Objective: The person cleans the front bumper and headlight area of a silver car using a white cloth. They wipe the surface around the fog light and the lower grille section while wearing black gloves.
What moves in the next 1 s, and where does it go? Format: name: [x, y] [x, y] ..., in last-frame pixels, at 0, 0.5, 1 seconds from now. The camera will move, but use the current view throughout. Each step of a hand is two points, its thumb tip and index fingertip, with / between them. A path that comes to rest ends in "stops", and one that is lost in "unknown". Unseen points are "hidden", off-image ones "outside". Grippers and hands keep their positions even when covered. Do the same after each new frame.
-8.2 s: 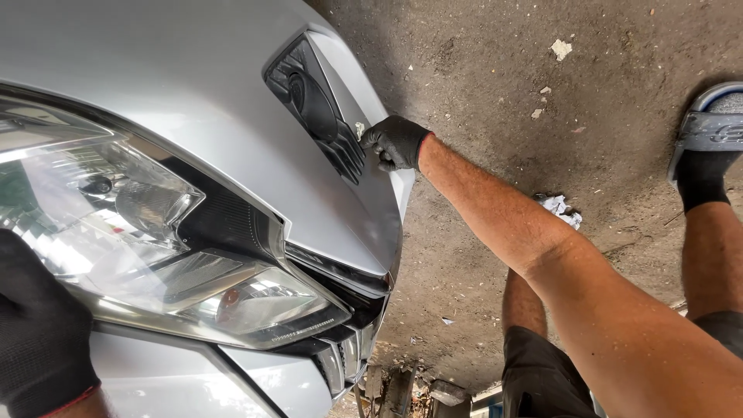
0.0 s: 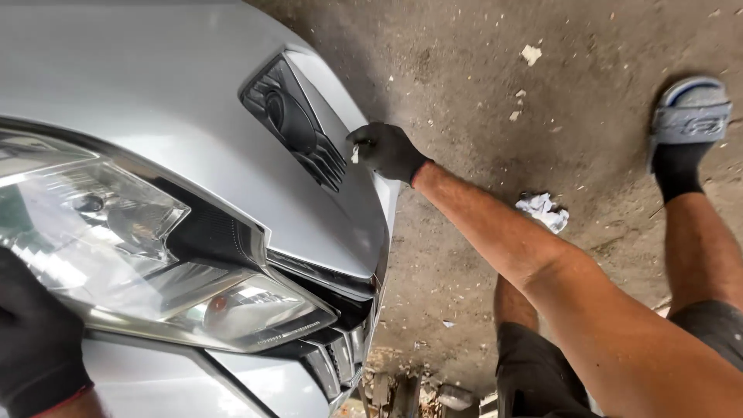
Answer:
small white cloth: [355, 153] [336, 162] [334, 160]
right hand: [362, 147]/[351, 145] [341, 151]/[339, 151] [340, 149]/[341, 149]

